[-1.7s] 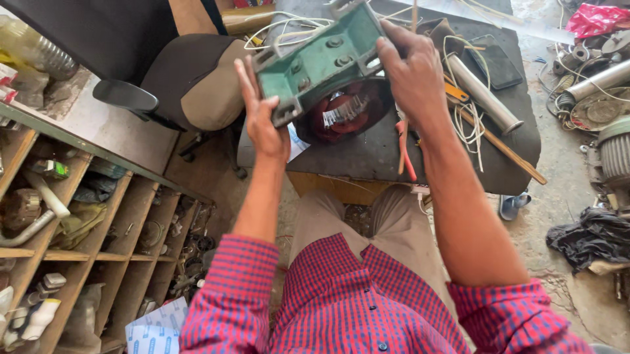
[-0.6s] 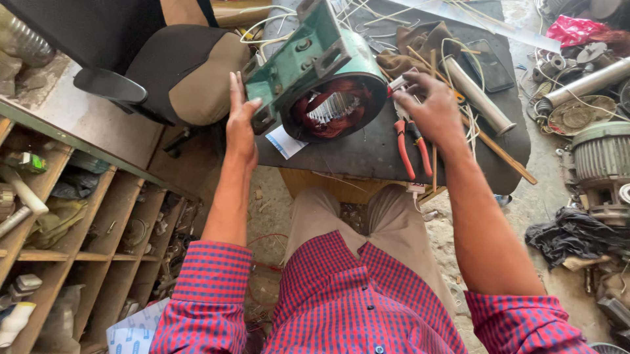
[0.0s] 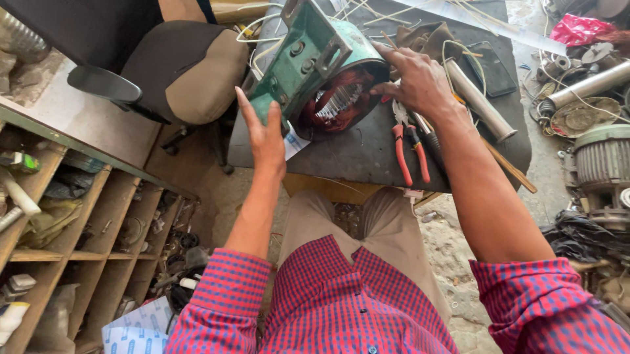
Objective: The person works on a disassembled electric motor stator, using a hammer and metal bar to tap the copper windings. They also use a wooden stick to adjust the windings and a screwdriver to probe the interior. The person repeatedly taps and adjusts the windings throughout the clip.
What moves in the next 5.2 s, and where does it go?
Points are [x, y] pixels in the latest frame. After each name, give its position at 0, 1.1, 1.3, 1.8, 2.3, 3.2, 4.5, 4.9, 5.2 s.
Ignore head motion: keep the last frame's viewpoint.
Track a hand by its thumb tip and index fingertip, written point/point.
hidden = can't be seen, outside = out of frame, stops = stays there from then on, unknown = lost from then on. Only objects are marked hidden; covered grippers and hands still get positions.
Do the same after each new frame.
green motor stator with copper windings: [320, 74] [306, 79] [308, 78] [295, 81] [292, 81] [326, 68] [343, 67] stops
left hand: [276, 106]/[239, 88] [245, 113]/[229, 91] [247, 116]/[231, 90] [243, 121]/[229, 97] [280, 130]/[228, 96] [313, 114]/[277, 41] [293, 79]/[266, 38] [289, 75]/[260, 44] [286, 82]/[252, 49]
right hand: [370, 93]/[374, 43] [465, 69]/[460, 51] [463, 85]/[460, 73] [434, 162]/[430, 150] [394, 210]/[388, 198] [368, 245]/[358, 233] [405, 85]/[407, 83] [407, 128]/[411, 109] [436, 177]/[436, 163]

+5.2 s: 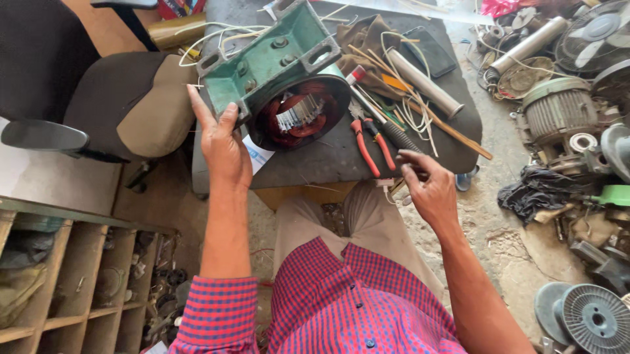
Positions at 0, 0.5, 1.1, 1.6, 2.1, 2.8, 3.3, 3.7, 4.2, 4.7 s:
green motor stator with copper windings: [283, 84] [293, 77] [316, 68] stops
flat dark metal bar: hidden hidden [238, 108] [238, 108] [242, 105] [250, 284] [351, 249] [361, 204] [349, 184] [353, 180]
red-headed mallet with black grip: [384, 121] [384, 121] [384, 121] [384, 121] [384, 121] [384, 121] [384, 121] [384, 121] [385, 114] [424, 57]
left hand: [235, 107]/[192, 80] [256, 82]/[206, 51] [291, 66]/[242, 46] [221, 120]/[192, 103] [237, 132]/[215, 98] [260, 338]/[248, 297] [364, 275]/[357, 258] [378, 225]/[373, 212] [365, 191]/[363, 178] [369, 188]/[368, 175]
right hand: [404, 166]/[401, 152] [402, 188]/[397, 175] [404, 194]/[399, 180] [412, 216]/[407, 202] [399, 228]/[394, 216] [345, 237]/[334, 223] [340, 221]/[331, 204] [378, 168]/[376, 150] [396, 141]/[395, 108] [429, 94]/[439, 59]

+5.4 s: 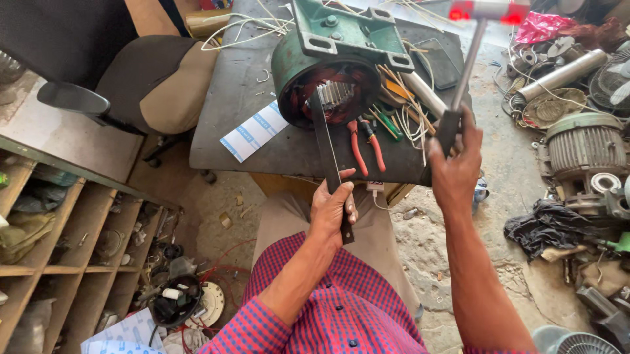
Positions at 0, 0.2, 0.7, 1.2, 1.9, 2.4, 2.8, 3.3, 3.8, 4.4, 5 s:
flat dark metal bar: [330, 165] [331, 167] [330, 169] [335, 165] [333, 161] [328, 163] [333, 165] [340, 155] stops
red-headed mallet with black grip: [460, 96] [419, 159] [385, 167] [388, 174] [403, 186] [371, 162] [393, 168] [407, 180] [397, 170] [400, 170] [384, 161]
left hand: [352, 184]/[353, 172] [351, 185]/[353, 174] [350, 188]/[352, 177] [357, 183]/[357, 175] [355, 179]/[354, 170] [349, 183]/[349, 176] [356, 184]/[354, 180] [359, 165]/[357, 163] [354, 157]/[355, 159] [354, 156]/[355, 157] [351, 159]/[355, 162]
right hand: [432, 143]/[459, 109] [410, 193]/[428, 156] [382, 205]/[395, 171] [382, 210]/[394, 177] [396, 221]/[409, 190] [375, 192]/[383, 160] [386, 199]/[399, 170] [399, 211]/[411, 184] [392, 201]/[401, 175] [394, 199]/[402, 172] [380, 187]/[389, 160]

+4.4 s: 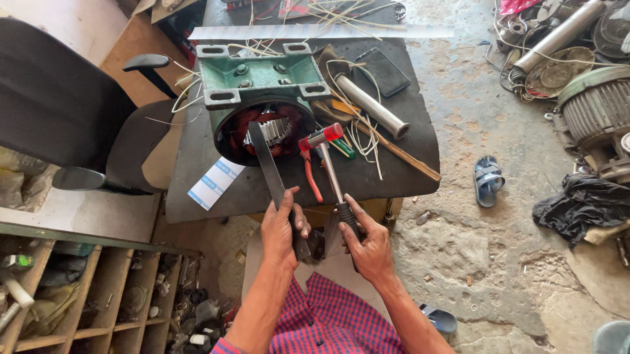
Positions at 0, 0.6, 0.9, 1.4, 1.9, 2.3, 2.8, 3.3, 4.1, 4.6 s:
red-headed mallet with black grip: [339, 195] [317, 190] [321, 191] [318, 190] [310, 184] [298, 186] [300, 191] [362, 160] [356, 137] [356, 137]
silver metal pipe with flanged end: [371, 106] [371, 106] [371, 106] [371, 106] [371, 106] [371, 106] [371, 106] [371, 106] [388, 83] [285, 168]
left hand: [287, 192]/[298, 189] [286, 194]/[299, 194] [285, 194]/[297, 191] [284, 195]/[297, 193] [276, 197]/[292, 195] [277, 201]/[291, 198] [276, 196]/[291, 195] stops
right hand: [340, 225]/[346, 195] [321, 217]/[325, 187] [325, 219]/[331, 190] [323, 218]/[327, 188] [316, 209]/[318, 179] [303, 212]/[305, 182] [306, 220]/[313, 191] [366, 189]/[372, 157] [385, 110]/[400, 86] [301, 193]/[298, 163]

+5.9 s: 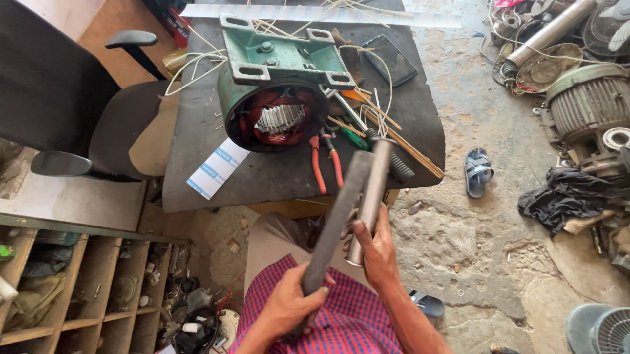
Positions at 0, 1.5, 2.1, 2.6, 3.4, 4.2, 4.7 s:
green motor stator with copper windings: [278, 87] [191, 114] [187, 115] [193, 117] stops
flat dark metal bar: [328, 241] [361, 245] [317, 241] [275, 234] [236, 204] [250, 194] [245, 197]
silver metal pipe with flanged end: [370, 203] [359, 217] [297, 220] [247, 208] [281, 233] [177, 194] [175, 186]
left hand: [328, 291]/[329, 282] [160, 143]/[130, 115] [156, 152]/[126, 126] [209, 240]/[196, 211] [247, 209]/[252, 201] [260, 195]/[263, 189] [258, 199]/[259, 191]
right hand: [354, 222]/[361, 200] [352, 238]/[367, 217] [303, 241]/[322, 212] [263, 234]/[281, 192] [308, 240]/[322, 203] [243, 206]/[231, 160] [249, 197]/[225, 151]

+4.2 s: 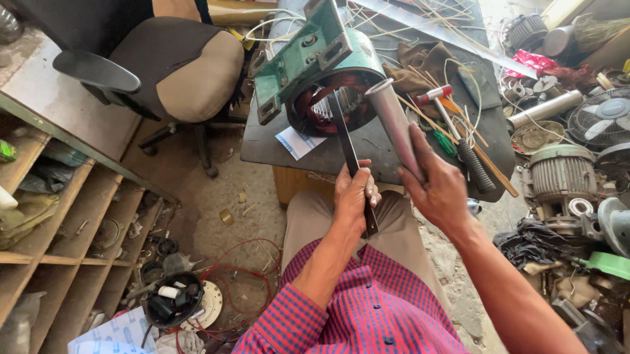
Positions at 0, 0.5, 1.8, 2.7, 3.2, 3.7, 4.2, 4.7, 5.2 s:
silver metal pipe with flanged end: [400, 138] [391, 130] [417, 155] [385, 134] [376, 127] [400, 146] [410, 156] [397, 146] [399, 142]
left hand: [366, 166]/[367, 161] [366, 169]/[367, 162] [366, 169]/[366, 163] [360, 167]/[362, 161] [363, 170]/[362, 163] [375, 160]/[376, 152] [377, 180]/[379, 170] [375, 181]/[376, 172] [376, 185]/[376, 178]
right hand: [395, 169]/[408, 124] [400, 162]/[401, 115] [417, 183]/[429, 139] [390, 165]/[396, 123] [382, 160]/[385, 116] [399, 174]/[410, 131] [408, 184]/[422, 144] [398, 177]/[407, 134] [401, 173]/[410, 129]

